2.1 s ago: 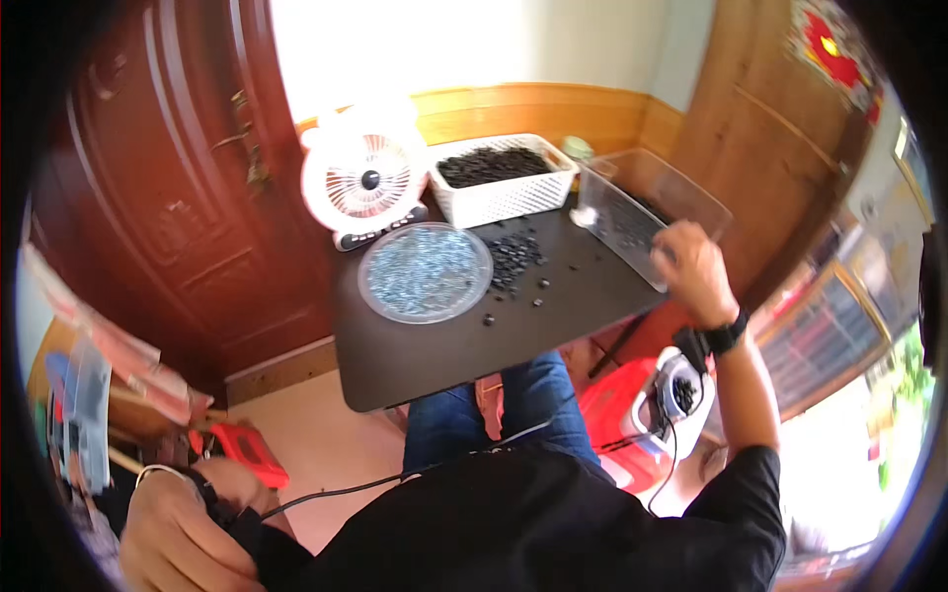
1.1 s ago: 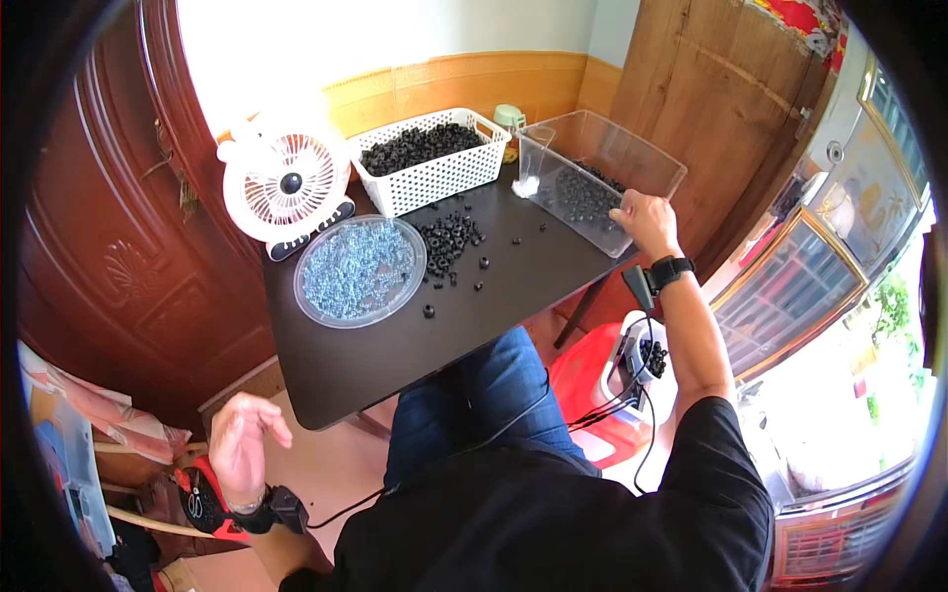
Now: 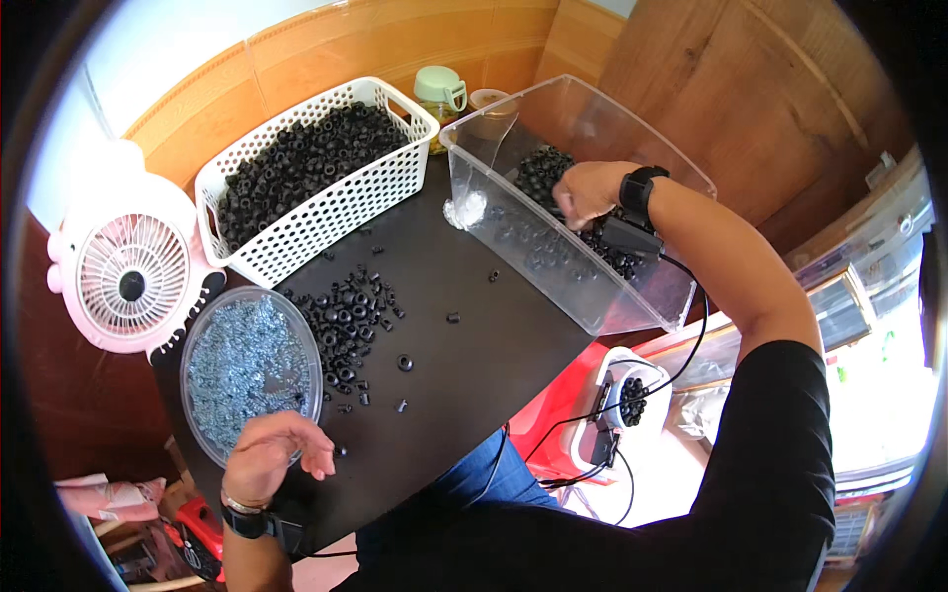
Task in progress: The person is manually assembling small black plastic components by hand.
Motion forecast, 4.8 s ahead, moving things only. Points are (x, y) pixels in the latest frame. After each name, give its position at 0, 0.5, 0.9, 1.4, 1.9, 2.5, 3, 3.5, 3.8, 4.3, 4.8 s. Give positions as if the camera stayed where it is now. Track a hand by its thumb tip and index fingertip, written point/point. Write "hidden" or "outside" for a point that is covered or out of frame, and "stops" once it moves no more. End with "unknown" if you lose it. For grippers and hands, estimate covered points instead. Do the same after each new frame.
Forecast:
clear plastic bin: (570, 207) (577, 203) (552, 234) (543, 231) stops
round black plastic ring: (404, 363) (404, 363) (404, 363) (404, 363) (393, 350) (255, 379) (244, 382) (252, 381) (240, 373) (213, 373) (199, 372)
left hand: (279, 449)/(324, 444) (265, 434)/(317, 431) (249, 412)/(294, 424) (203, 373)/(234, 378) (237, 364)/(259, 372) (257, 369)/(267, 369) (243, 375)/(264, 363) (256, 377)/(272, 363) (238, 372)/(251, 364) (213, 370)/(225, 372) (196, 366)/(209, 373)
right hand: (590, 222)/(591, 209) (614, 240)/(612, 233) (558, 119)/(566, 109) (348, 278)/(352, 257) (407, 349)/(409, 330) (266, 384)/(249, 368) (265, 389)/(247, 364) (271, 385)/(253, 361) (270, 376)/(255, 355) (285, 366)/(287, 357) (281, 390)/(277, 378)

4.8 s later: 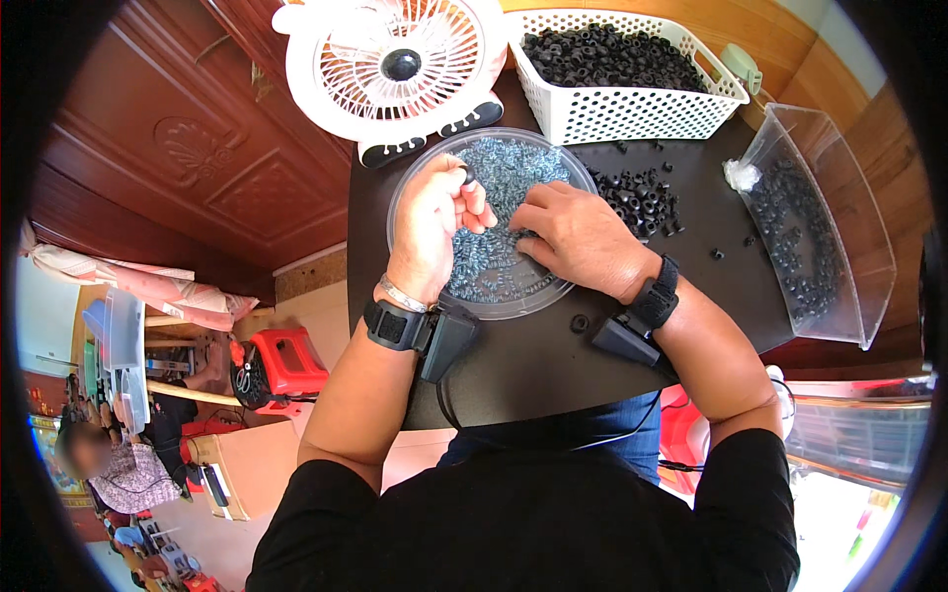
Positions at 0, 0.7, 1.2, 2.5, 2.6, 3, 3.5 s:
round black plastic ring: (468, 176) (474, 178) (476, 177) (537, 207) (539, 205) (535, 208) (508, 191)
left hand: (454, 173)/(466, 188) (463, 177)/(476, 188) (465, 179)/(479, 187) (528, 209)/(532, 217) (521, 207)/(531, 214) (510, 200)/(524, 211) (490, 190)/(504, 201)
right hand: (529, 244)/(531, 230) (544, 238)/(537, 228) (535, 243)/(522, 235) (544, 194)/(535, 199) (545, 198)/(536, 198) (540, 215)/(537, 190) (629, 170)/(625, 168)

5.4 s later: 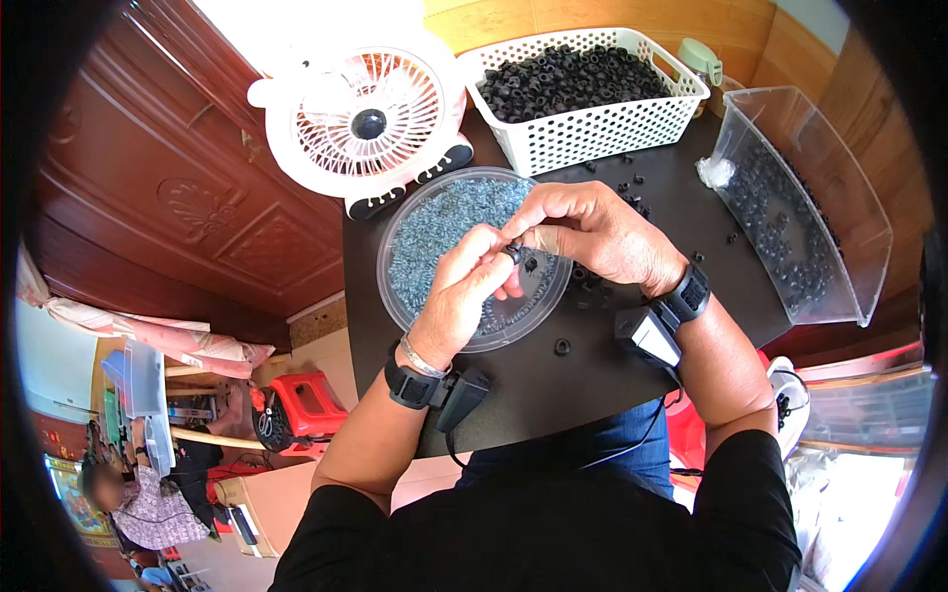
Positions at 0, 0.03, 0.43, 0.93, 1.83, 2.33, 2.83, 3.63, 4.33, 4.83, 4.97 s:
small black plastic insert: (517, 241) (517, 242) (509, 235) (510, 215) (511, 240) (511, 234) (515, 244) (517, 252) (511, 245) hidden hidden
left hand: (504, 256)/(513, 254) (505, 257)/(513, 254) (502, 253)/(513, 257) (502, 250)/(514, 254) (511, 259)/(514, 269) (501, 249)/(509, 258) (502, 249)/(508, 266) (505, 256)/(513, 268) (510, 249)/(510, 262) (491, 244)/(506, 241) (492, 240)/(510, 235)
right hand: (528, 241)/(509, 236) (528, 242)/(508, 237) (523, 239)/(516, 231) (519, 220)/(509, 207) (519, 240)/(522, 235) (523, 234)/(514, 225) (527, 245)/(515, 239) (529, 252)/(519, 250) (530, 243)/(526, 235) (505, 260)/(495, 232) (506, 260)/(497, 230)

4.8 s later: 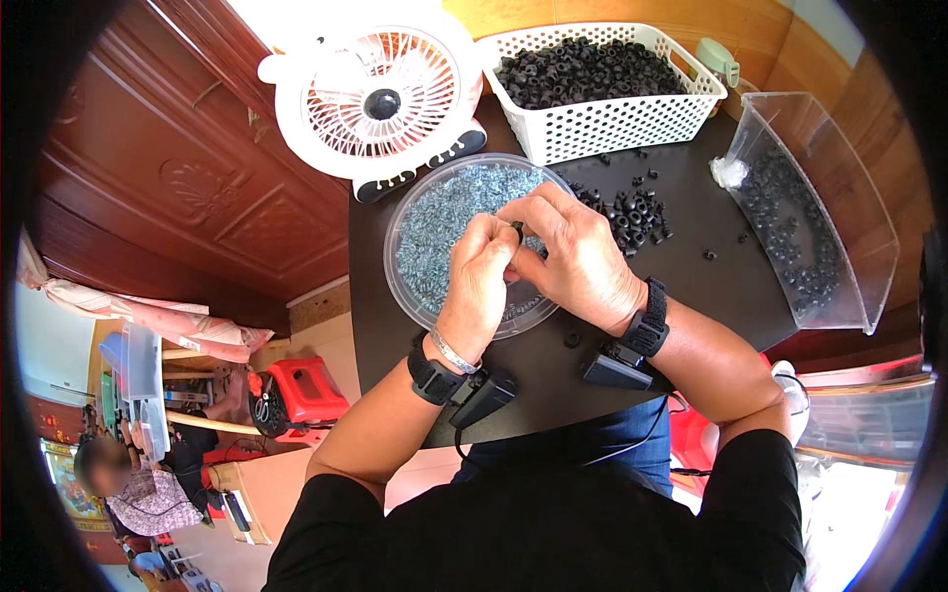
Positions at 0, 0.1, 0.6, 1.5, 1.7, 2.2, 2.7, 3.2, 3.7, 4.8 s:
round black plastic ring: (517, 232) (520, 233) (520, 222) hidden hidden (517, 227) (500, 215) (473, 208) (499, 217) (514, 231)
small black plastic insert: (542, 253) (542, 253) (542, 253) (542, 253) (542, 253) (542, 253) (542, 253) (537, 248) hidden (518, 214)
left hand: (504, 230)/(520, 229) (506, 227)/(525, 222) (510, 222)/(526, 235) (501, 210)/(513, 231) (499, 199)/(516, 215) (504, 229)/(523, 229) (493, 221)/(508, 223) (464, 208)/(478, 214) (492, 219)/(507, 224) (504, 233)/(520, 237)
right hand: (519, 247)/(511, 218) (521, 247)/(513, 216) (525, 231)/(513, 209) (508, 231)/(511, 210) (511, 226)/(512, 202) (523, 247)/(522, 214) (542, 224)/(538, 206) (545, 253)/(549, 244) (536, 242)/(536, 237) (530, 214)/(518, 211)

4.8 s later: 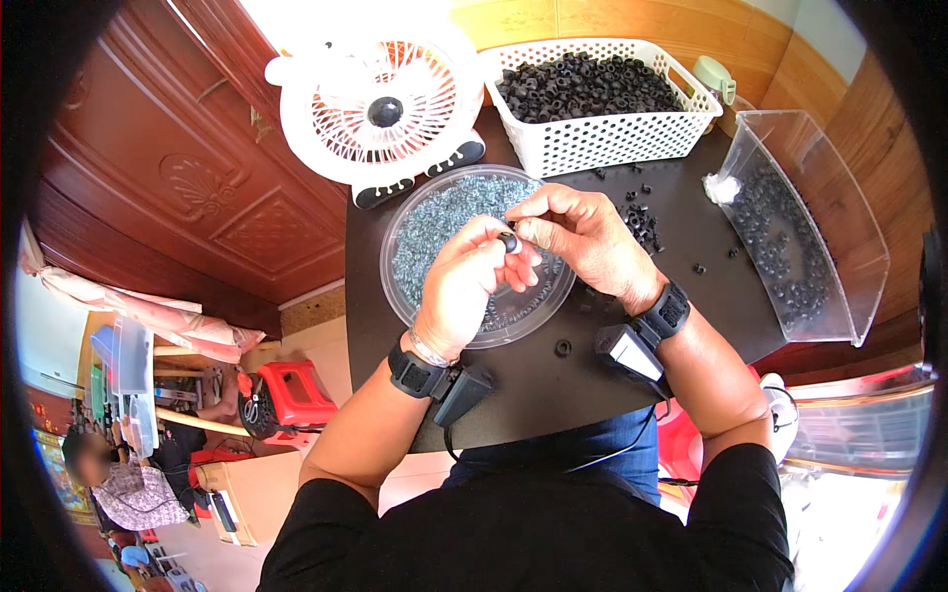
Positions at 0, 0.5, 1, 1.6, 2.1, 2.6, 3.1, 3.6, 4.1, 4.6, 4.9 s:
round black plastic ring: (508, 241) (516, 246) (520, 254) (520, 257) (505, 239) (508, 244) (512, 236) (511, 244) (512, 245) (830, 183) hidden
small black plastic insert: (512, 225) (528, 231) (527, 244) (522, 246) (504, 228) hidden hidden hidden hidden hidden hidden
left hand: (498, 243)/(514, 248) (509, 246)/(520, 251) (515, 255)/(521, 256) (517, 254)/(522, 267) (489, 238)/(510, 236) (494, 233)/(519, 245) (495, 236)/(525, 259) (497, 237)/(522, 251) (493, 233)/(520, 240) (486, 217)/(501, 226) (442, 208)/(459, 206)
right hand: (525, 225)/(513, 222) (541, 228)/(527, 221) (537, 242)/(526, 243) (531, 247)/(525, 242) (509, 266)/(506, 228) (509, 263)/(508, 223) (518, 254)/(517, 222) (515, 260)/(514, 232) (509, 258)/(511, 231) (844, 157)/(856, 137) (866, 352)/(874, 339)

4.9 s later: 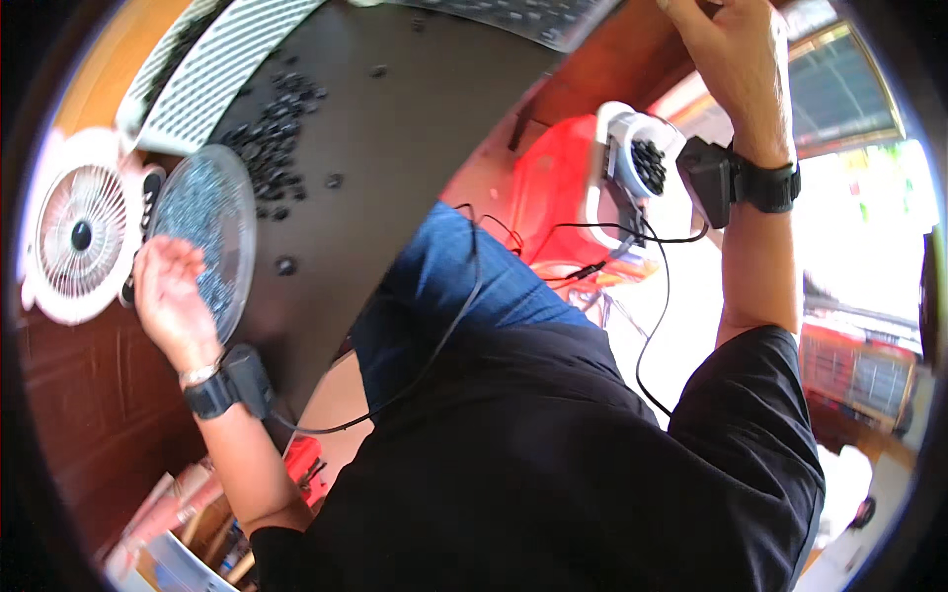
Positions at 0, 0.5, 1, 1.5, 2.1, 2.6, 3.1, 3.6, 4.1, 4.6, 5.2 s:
white plastic basin: (633, 181) (633, 181) (633, 181) (640, 189) (639, 189) (639, 175) (659, 159) (647, 170) stops
left hand: (149, 253)/(163, 236) (100, 283)/(114, 263) (144, 441)/(152, 427) (197, 447)/(204, 441) (207, 430)/(211, 420) (220, 412)/(205, 404) unknown
right hand: outside (754, 197)/(753, 191) (689, 230)/(693, 222) (664, 223)/(667, 213) (666, 223)/(666, 215) (674, 205)/(672, 200) (674, 197)/(675, 195) (676, 200)/(676, 196) stops

